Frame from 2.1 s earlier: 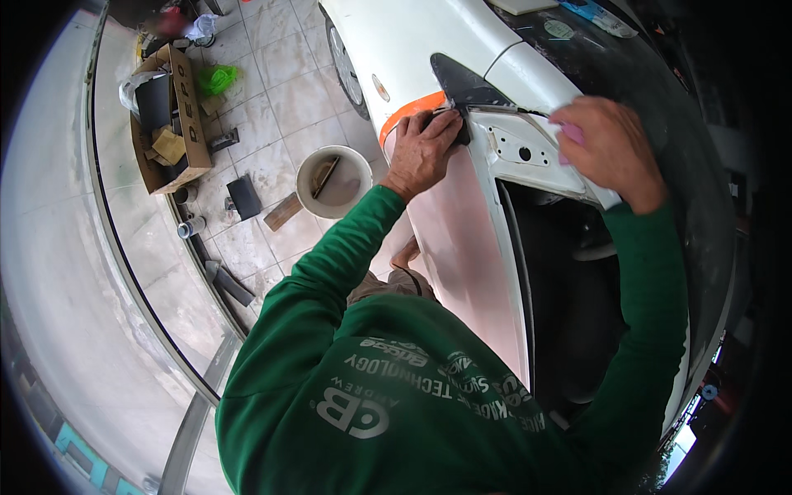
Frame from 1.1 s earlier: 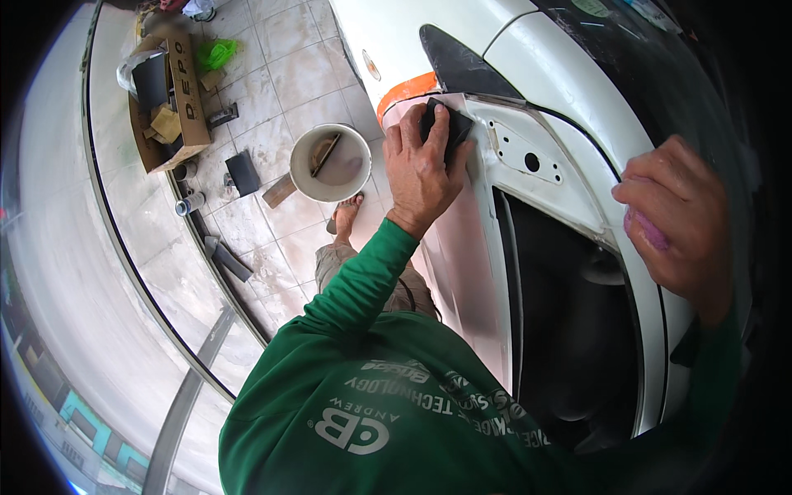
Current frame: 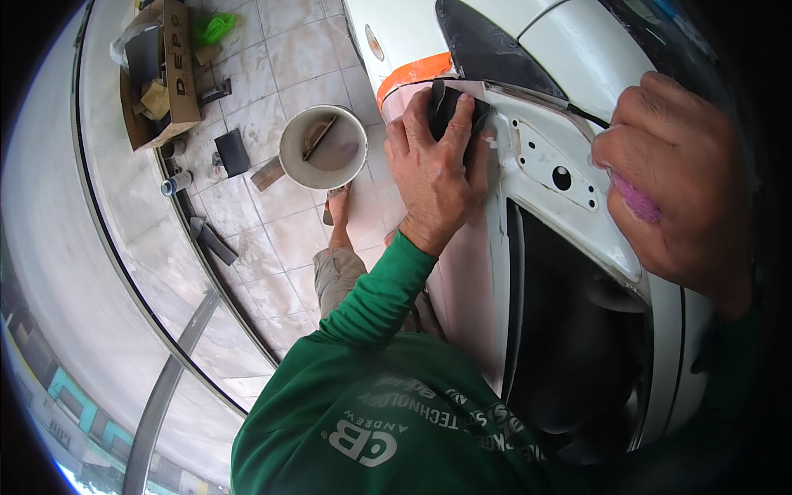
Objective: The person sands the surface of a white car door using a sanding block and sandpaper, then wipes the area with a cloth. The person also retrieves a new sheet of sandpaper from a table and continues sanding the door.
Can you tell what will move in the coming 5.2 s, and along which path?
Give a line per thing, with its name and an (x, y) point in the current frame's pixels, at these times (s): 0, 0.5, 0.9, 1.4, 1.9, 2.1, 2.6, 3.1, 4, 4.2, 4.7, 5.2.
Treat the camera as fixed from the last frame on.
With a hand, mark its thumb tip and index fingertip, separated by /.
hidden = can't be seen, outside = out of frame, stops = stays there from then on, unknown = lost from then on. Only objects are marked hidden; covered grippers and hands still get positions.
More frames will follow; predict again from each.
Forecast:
pink cloth: (635, 198) (632, 189) (630, 170) (691, 313) (684, 295) (459, 260) (415, 278) (417, 286) (424, 306) (434, 327) (460, 349) (429, 345)
dark sandpaper sheet: (455, 114) (455, 110) (440, 89) (477, 133) (407, 142) (399, 184) (391, 205) (434, 256) (468, 237) (483, 259) (484, 305) (434, 272)
black sanding block: hidden hidden hidden hidden (483, 188) (423, 199) (314, 152) hidden hidden hidden hidden (338, 134)
white sanding block: outside outside outside outside outside outside outside outside (427, 219) (435, 230) (477, 277) (438, 290)
left hand: (479, 128)/(463, 92) (478, 128)/(464, 92) (454, 113)/(441, 76) (468, 175)/(479, 113) (397, 150)/(425, 109) (338, 157)/(397, 130) (298, 131)/(313, 125) outside (409, 287)/(405, 200) (413, 291)/(417, 212) (429, 350)/(459, 251) (418, 367)/(452, 233)
right hand: (640, 178)/(625, 156) (636, 169)/(622, 147) (632, 159)/(618, 133) (699, 284)/(703, 264) (657, 254)/(673, 228) (408, 289)/(475, 170) (408, 239)/(414, 212) (440, 300)/(467, 252) (442, 266)/(466, 190) (454, 287)/(492, 197) (490, 332)/(534, 221) (429, 306)/(478, 227)

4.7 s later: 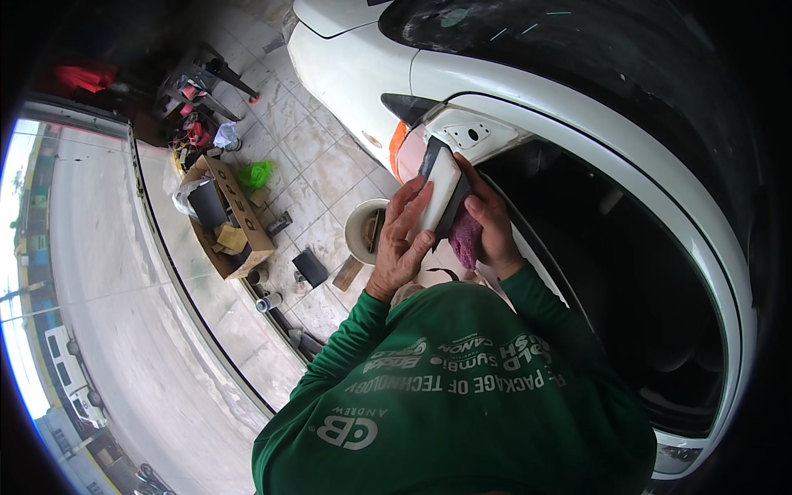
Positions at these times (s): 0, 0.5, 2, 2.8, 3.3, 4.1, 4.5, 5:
pink cloth: (465, 238) (457, 257) (516, 230) (502, 218) (470, 104) hidden hidden hidden
dark sandpaper sheet: (455, 202) (426, 203) (410, 147) (401, 142) (400, 142) (395, 146) (385, 200) (357, 239)
white sanding block: (439, 188) (434, 212) (397, 170) (394, 173) (394, 170) (394, 171) (375, 211) (345, 247)
left hand: (439, 235)/(432, 188) (447, 258)/(423, 181) (435, 166)/(425, 138) (440, 166)/(427, 139) (440, 166)/(430, 142) (441, 165)/(430, 139) (405, 205)/(378, 179) (360, 241)/(333, 253)
right hand: (459, 205)/(456, 156) (437, 224)/(440, 178) (506, 228)/(509, 212) (492, 206)/(486, 196) (443, 95)/(464, 94) (650, 130)/(677, 125) (649, 125)/(671, 130) unknown

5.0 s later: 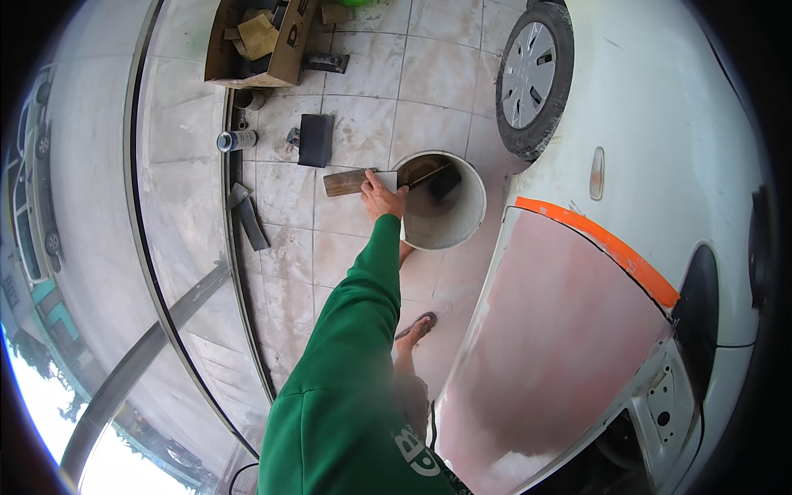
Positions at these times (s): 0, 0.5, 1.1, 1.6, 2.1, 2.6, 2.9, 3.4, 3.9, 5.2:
pink cloth: hidden hidden hidden hidden hidden (335, 364) (406, 317) outside hidden hidden
dark sandpaper sheet: (430, 236) (368, 197) stops
white sanding block: (385, 182) (387, 208) stops
left hand: (406, 189)/(364, 170) (409, 254)/(394, 224) (303, 321)/(301, 292) (304, 325)/(309, 292) (218, 277)/(216, 264) (203, 160)/(211, 147) (212, 126)/(216, 126) (264, 22)/(260, 29) unknown

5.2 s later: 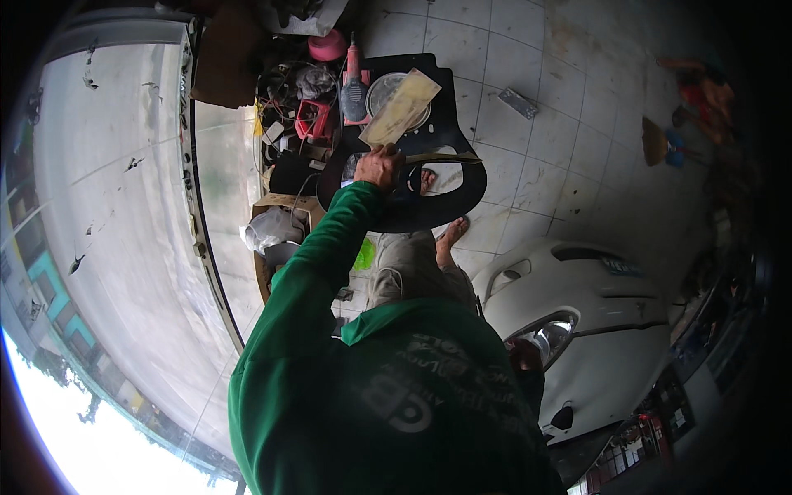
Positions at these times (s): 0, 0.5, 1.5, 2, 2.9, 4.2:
pink cloth: hidden hidden hidden (367, 363) (322, 358) (495, 486)
left hand: (396, 166)/(400, 159) (382, 132)/(359, 118) (372, 150)/(373, 141) (508, 195)/(515, 185) (420, 408)/(425, 403) (490, 488)/(501, 483)
right hand: (512, 344)/(508, 342) (502, 354)/(503, 350) (460, 352)/(458, 352) (386, 356)/(380, 352) (337, 371)/(334, 363) (315, 397)/(314, 389)

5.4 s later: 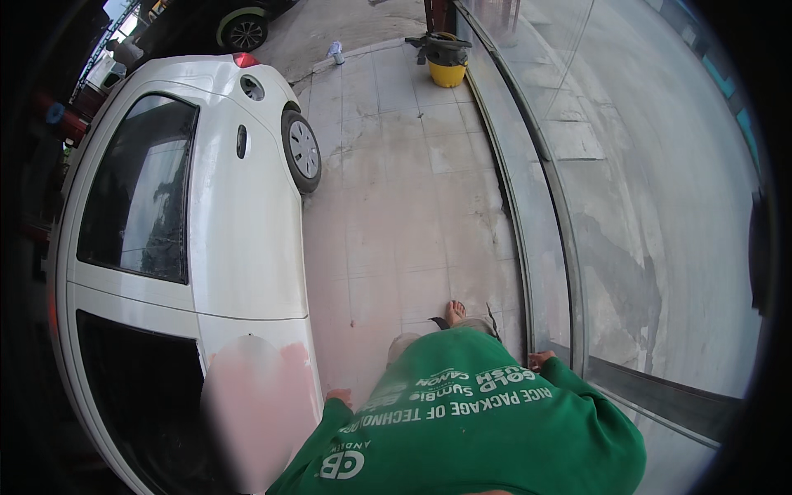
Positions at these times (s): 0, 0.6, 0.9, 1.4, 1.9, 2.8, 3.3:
left hand: (354, 390)/(348, 387) (356, 254)/(353, 258) (331, 147)/(328, 151) (330, 145)/(328, 152) (294, 68)/(292, 74) (247, 83)/(250, 87) (201, 99)/(203, 103)
right hand: (526, 355)/(527, 358) (461, 175)/(465, 179) (477, 190)/(480, 197) (420, 80)/(426, 82) (342, 42)/(346, 44) (265, 34)/(268, 35) (239, 57)/(244, 53)

